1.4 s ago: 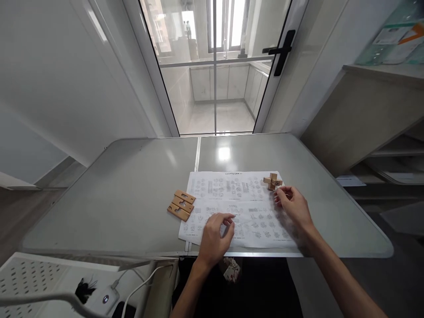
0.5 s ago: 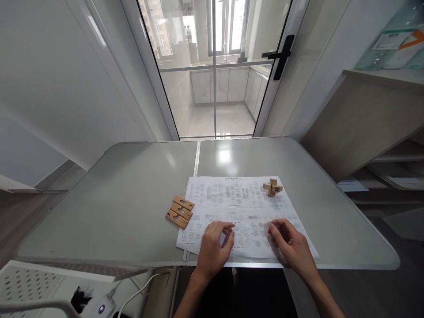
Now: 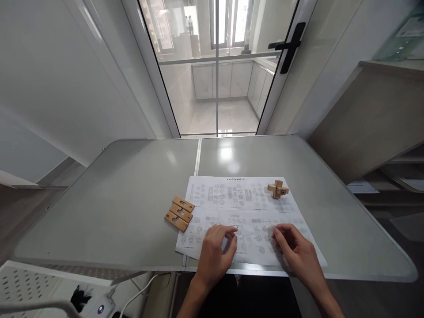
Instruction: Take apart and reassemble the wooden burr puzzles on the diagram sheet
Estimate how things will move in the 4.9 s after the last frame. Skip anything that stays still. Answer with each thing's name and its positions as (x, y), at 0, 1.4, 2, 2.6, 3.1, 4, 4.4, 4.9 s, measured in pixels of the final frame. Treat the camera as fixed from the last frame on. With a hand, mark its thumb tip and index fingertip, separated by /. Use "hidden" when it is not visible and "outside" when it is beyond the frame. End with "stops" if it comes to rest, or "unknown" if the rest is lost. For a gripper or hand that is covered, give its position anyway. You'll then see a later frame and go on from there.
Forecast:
wooden slat with oval slot: (184, 204) (190, 205) (190, 206) (196, 208) (237, 217) (232, 216) stops
wooden slat with notched slot: (180, 213) (187, 214) (185, 214) (190, 216) (203, 218) (226, 220) stops
left hand: (234, 237)/(239, 232) (197, 210)/(185, 196) (193, 208)/(185, 197) (200, 213)/(192, 197) (243, 226)/(238, 202) (239, 228)/(237, 202) stops

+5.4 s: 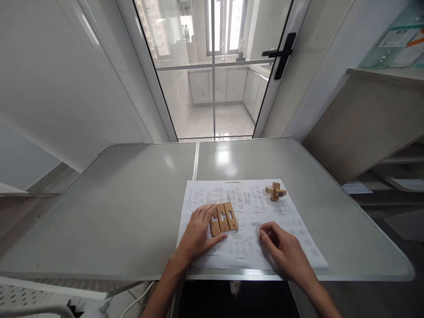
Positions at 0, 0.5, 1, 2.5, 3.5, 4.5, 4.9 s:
wooden slat with oval slot: (231, 216) (230, 214) (230, 215) (232, 212) (222, 220) (219, 221) (224, 224)
numbered wooden slat with side notch: (215, 223) (205, 228) (201, 222) (224, 221) stops
left hand: (223, 235)/(220, 205) (209, 234)/(213, 211) (199, 228)/(196, 226) (219, 225)/(224, 228) (219, 226)/(223, 234) stops
right hand: (260, 232)/(261, 236) (234, 218)/(237, 218) (231, 220)/(236, 220) (237, 223)/(230, 210) (231, 234)/(221, 215) (231, 237)/(222, 217) (229, 237)/(223, 220)

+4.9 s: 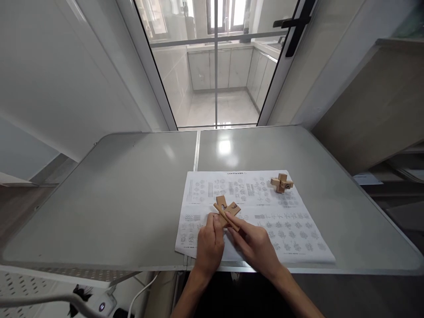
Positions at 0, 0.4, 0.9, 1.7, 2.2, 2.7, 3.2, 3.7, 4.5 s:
wooden slat with oval slot: (226, 217) (227, 214) (225, 211) (228, 211) (225, 209) (224, 214) (224, 216) (225, 220) (215, 212)
wooden slat with notched slot: (221, 202) (221, 202) (221, 202) (221, 202) (221, 202) (221, 202) (221, 202) (221, 202) (225, 211)
numbered wooden slat with side notch: (229, 213) (229, 212) (230, 209) (230, 208) (229, 208) (227, 207) (227, 206) (228, 211) (214, 204)
left hand: (217, 217)/(222, 228) (225, 220)/(224, 238) (223, 217)/(222, 233) (226, 218)/(225, 235) (223, 218)/(225, 233) (224, 217)/(227, 229) (220, 217)/(224, 231) (222, 221)/(224, 236) (212, 215)/(216, 229)
right hand: (232, 230)/(225, 213) (237, 225)/(230, 210) (236, 227)/(228, 207) (239, 222)/(234, 200) (236, 225)/(226, 207) (235, 227)/(226, 210) (233, 229)/(229, 215) (232, 232)/(224, 220) (228, 229)/(224, 217)

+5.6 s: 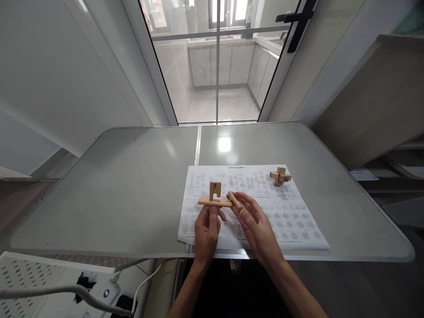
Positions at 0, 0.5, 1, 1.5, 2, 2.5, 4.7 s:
wooden slat with oval slot: (215, 202) (220, 203) (225, 206) (236, 212) (243, 212) (287, 199) (300, 193)
wooden slat with notched slot: (235, 202) (239, 205) (237, 209) (237, 216) (245, 215) (283, 200) (296, 197)
numbered wooden slat with side notch: (215, 193) (220, 194) (229, 197) (234, 202) (243, 204) (285, 194) (298, 190)
left hand: (215, 206)/(222, 217) (220, 208)/(225, 218) (227, 211)/(231, 217) (234, 221)/(240, 228) (244, 227)/(246, 236) (243, 225)/(249, 236) (102, 307)/(101, 293)
right hand: (240, 208)/(235, 195) (243, 211)/(241, 196) (238, 215)/(238, 197) (237, 221)/(240, 199) (245, 218)/(249, 203) (279, 205)/(296, 191) (267, 226)/(266, 227)

